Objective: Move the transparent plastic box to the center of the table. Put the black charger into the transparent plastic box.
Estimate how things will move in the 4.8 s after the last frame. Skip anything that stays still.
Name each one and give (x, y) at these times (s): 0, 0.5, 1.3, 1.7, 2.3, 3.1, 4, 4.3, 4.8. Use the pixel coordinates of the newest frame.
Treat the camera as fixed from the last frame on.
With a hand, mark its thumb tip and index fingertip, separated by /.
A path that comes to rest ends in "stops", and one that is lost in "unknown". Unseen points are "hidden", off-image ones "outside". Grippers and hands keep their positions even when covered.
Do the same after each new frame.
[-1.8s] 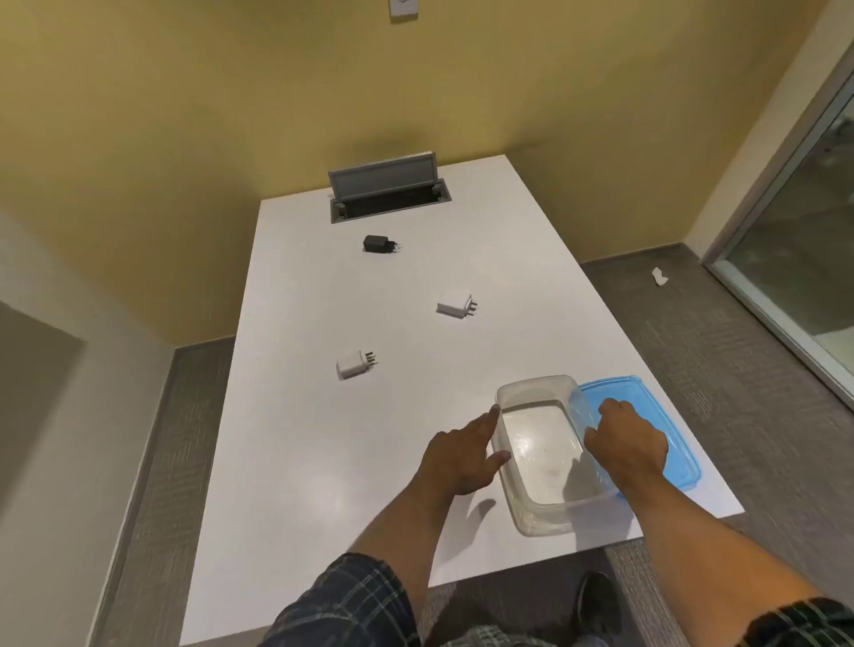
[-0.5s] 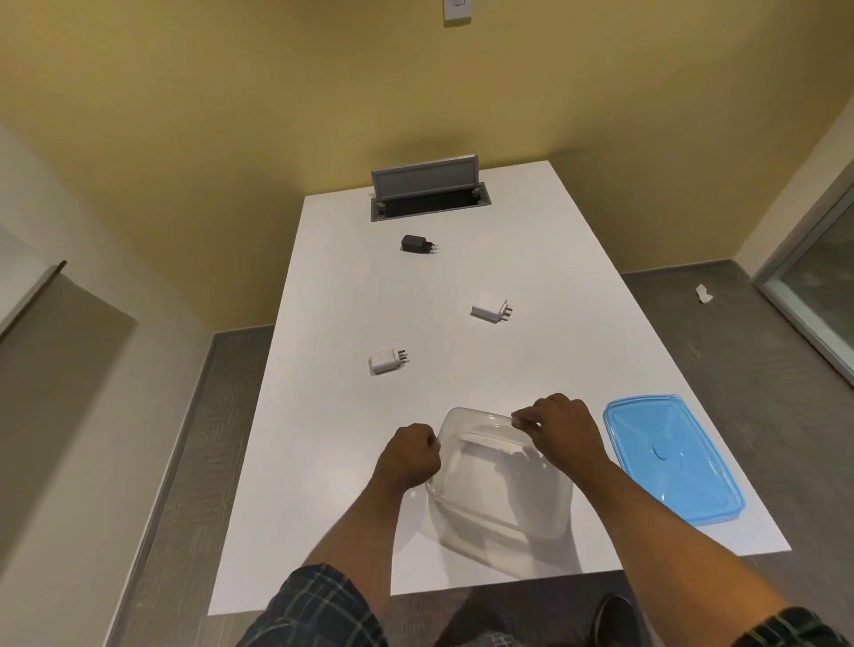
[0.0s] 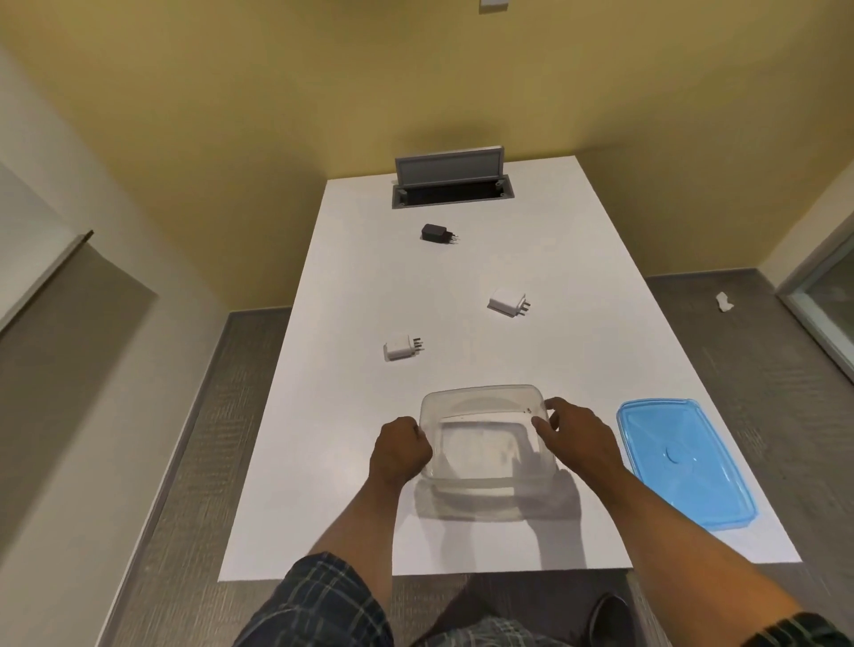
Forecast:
transparent plastic box: (488, 443) (487, 450) (487, 457) (489, 457) (490, 460) (494, 469) stops
left hand: (414, 437)/(415, 448) (420, 444)/(426, 443) (426, 452)/(429, 450) (424, 454)/(428, 457) (433, 445)/(429, 458) (379, 393)/(369, 362) (372, 326)/(363, 312) (371, 320)/(363, 306) (371, 313)/(364, 297)
right hand: (537, 416)/(544, 408) (542, 431)/(545, 437) (547, 434)/(551, 437) (547, 433)/(551, 437) (539, 428)/(547, 424) (486, 358)/(496, 335) (431, 278)/(430, 259) (428, 269)/(431, 244) (423, 268)/(426, 234)

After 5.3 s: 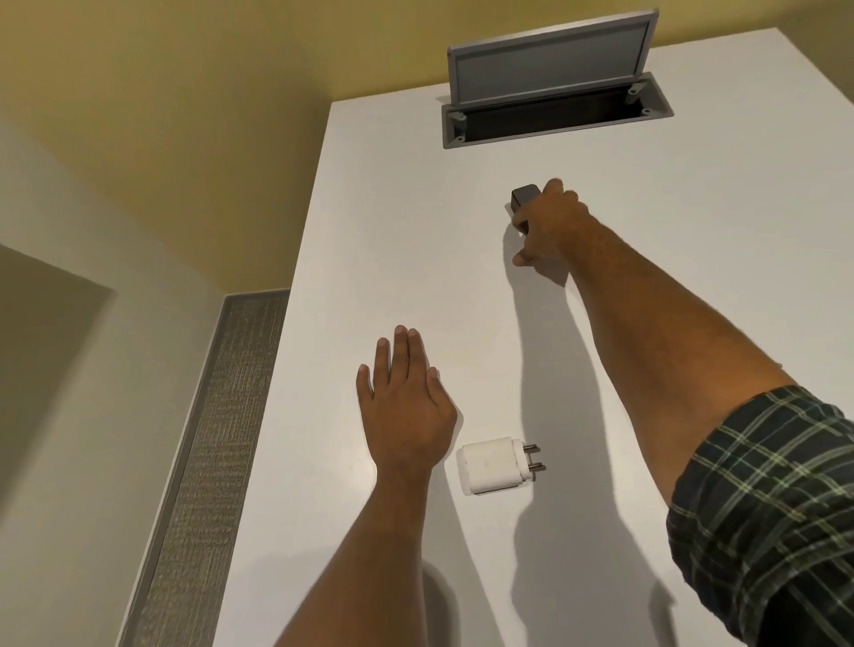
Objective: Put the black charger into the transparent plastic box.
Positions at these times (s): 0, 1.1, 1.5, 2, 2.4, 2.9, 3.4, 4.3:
black charger: (526, 203) (601, 468) (697, 629) outside outside outside outside outside
left hand: (424, 373)/(408, 334) (469, 502)/(435, 435) outside/(575, 547) outside outside outside outside outside
right hand: (517, 263)/(528, 225) (670, 469)/(618, 458) (792, 645)/(733, 612) outside outside outside outside outside

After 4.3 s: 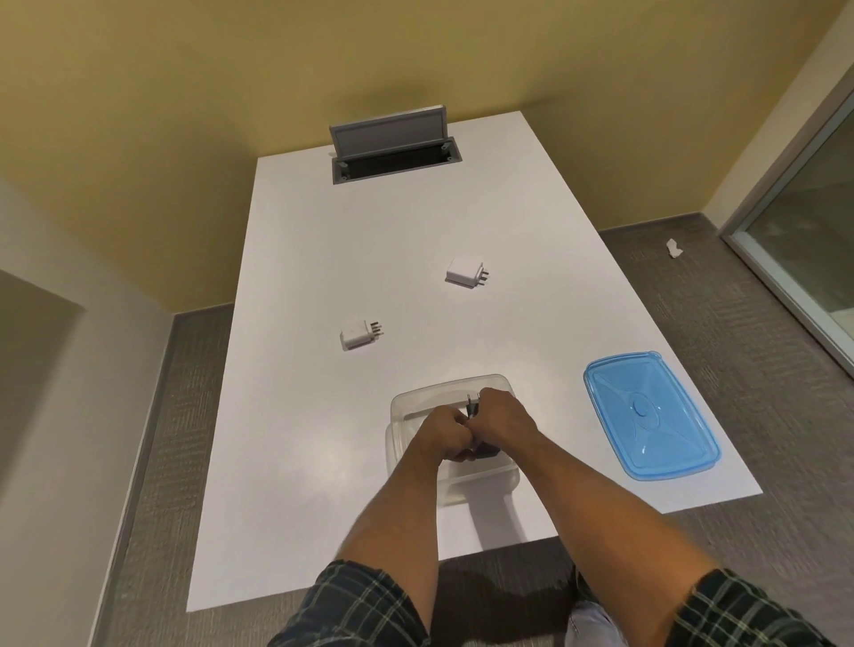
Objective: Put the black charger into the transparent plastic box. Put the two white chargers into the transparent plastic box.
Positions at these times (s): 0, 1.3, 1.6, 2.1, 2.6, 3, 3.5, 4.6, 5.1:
small white charger: (356, 335) (356, 335) (356, 335) (356, 335) (356, 335) (361, 331) (365, 334) (406, 334) (433, 354)
left hand: (467, 448)/(469, 439) (445, 416)/(451, 429) (401, 364)/(411, 368) (365, 361)/(364, 335) (352, 361)/(343, 324) (357, 356)/(349, 326) (366, 348)/(355, 344) (413, 334)/(398, 333) (448, 351)/(428, 347)
right hand: (473, 428)/(479, 423) (459, 413)/(463, 411) (430, 364)/(437, 372) (409, 359)/(407, 342) (380, 351)/(387, 321) (375, 354)/(382, 327) (376, 351)/(371, 338) (411, 336)/(410, 330) (432, 342)/(443, 355)

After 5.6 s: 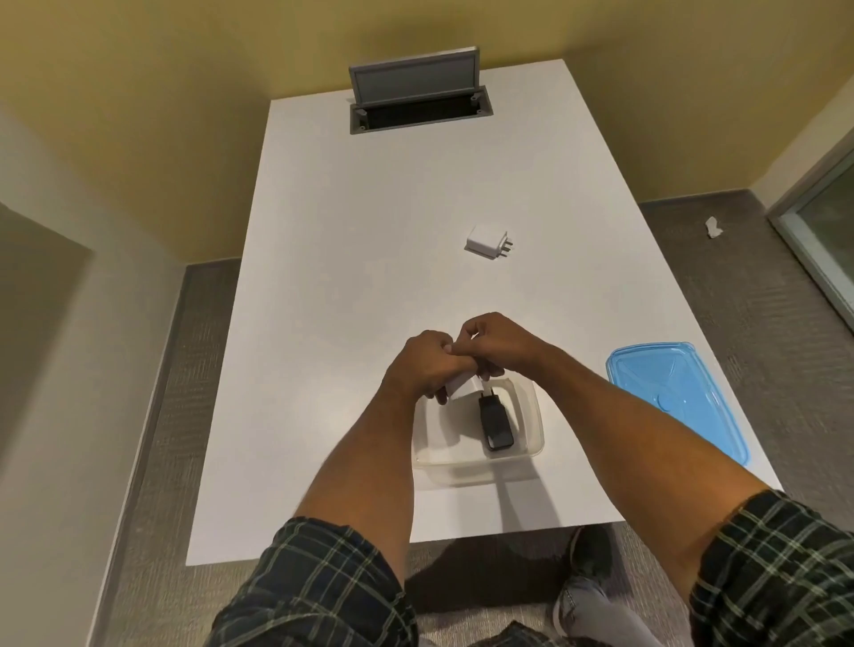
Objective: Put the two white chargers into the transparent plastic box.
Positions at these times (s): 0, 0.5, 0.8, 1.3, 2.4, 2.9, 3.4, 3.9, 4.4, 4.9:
small white charger: (459, 380) (469, 403) (465, 408) (465, 417) (460, 429) stops
left hand: (473, 368)/(454, 368) (466, 402)/(458, 398) (458, 410)/(452, 403) (447, 416)/(451, 419) (441, 421)/(445, 425) (443, 418)/(445, 417) (439, 414)/(440, 407) (446, 395)/(444, 400) (430, 328)/(431, 338) (446, 305)/(447, 274)
right hand: (446, 350)/(468, 361) (455, 374)/(471, 384) (456, 380)/(470, 394) (454, 400)/(474, 403) (458, 412)/(458, 406) (460, 412)/(460, 410) (460, 403)/(459, 403) (456, 394)/(459, 394) (459, 329)/(461, 332) (480, 300)/(482, 271)

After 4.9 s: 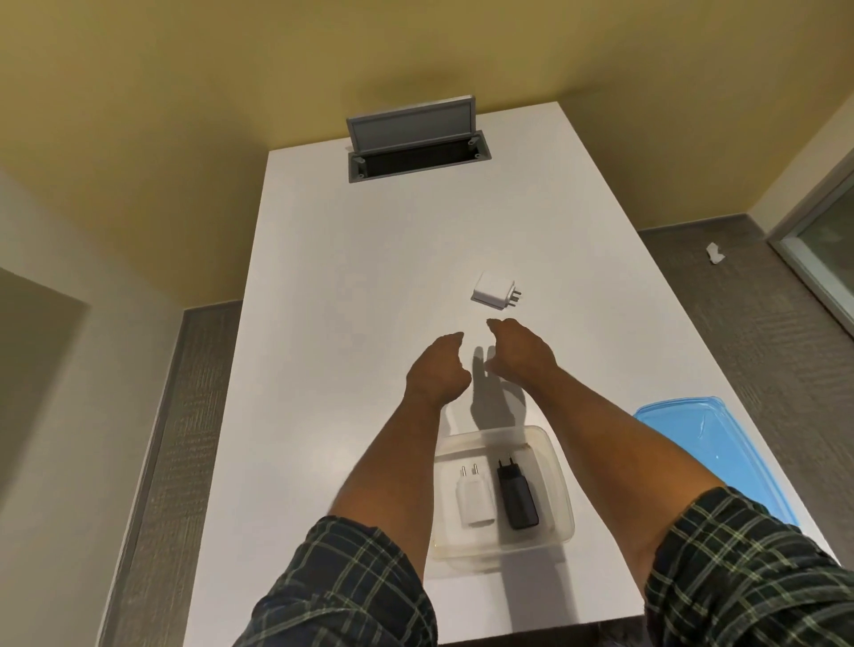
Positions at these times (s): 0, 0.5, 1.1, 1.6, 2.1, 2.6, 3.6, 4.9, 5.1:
large white charger: (494, 291) (494, 291) (485, 288) (479, 299) (466, 325) (457, 356) (459, 465) (450, 513) (449, 514)
left hand: (457, 369)/(456, 334) (462, 380)/(460, 330) (478, 391)/(462, 331) (481, 368)/(456, 315) (456, 319)/(445, 310) (446, 353)/(434, 360) (439, 465)/(437, 471) (441, 502)/(445, 507) (437, 498)/(442, 504)
right hand: (492, 359)/(492, 327) (499, 334)/(496, 305) (496, 313)/(498, 283) (497, 314)/(499, 296) (475, 345)/(469, 309) (482, 361)/(473, 330) (466, 469)/(469, 443) (444, 503)/(454, 476) (448, 500)/(454, 495)

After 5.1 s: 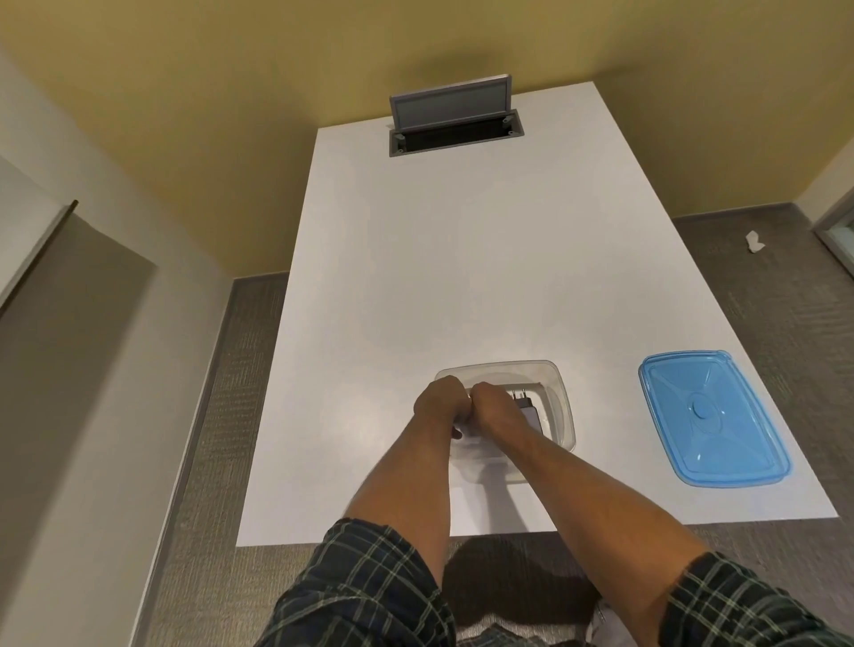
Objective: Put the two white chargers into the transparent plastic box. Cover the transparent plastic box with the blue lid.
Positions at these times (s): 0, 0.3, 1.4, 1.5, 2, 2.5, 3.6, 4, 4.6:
blue plastic lid: (713, 416) (713, 416) (713, 416) (713, 416) (713, 416) (713, 416) (713, 416) (713, 416) (699, 401)
left hand: (456, 415)/(460, 418) (452, 415)/(458, 415) (460, 420)/(468, 423) (464, 421)/(470, 424) (477, 417)/(475, 419) (476, 384)/(474, 397) (645, 404)/(654, 352) (647, 421)/(664, 378) (666, 408)/(669, 366)
right hand: (466, 420)/(471, 417) (472, 419)/(472, 418) (484, 422)/(475, 423) (487, 421)/(479, 419) (497, 423)/(482, 420) (511, 388)/(520, 394) (663, 406)/(690, 391) (665, 429)/(684, 428) (674, 405)/(683, 409)

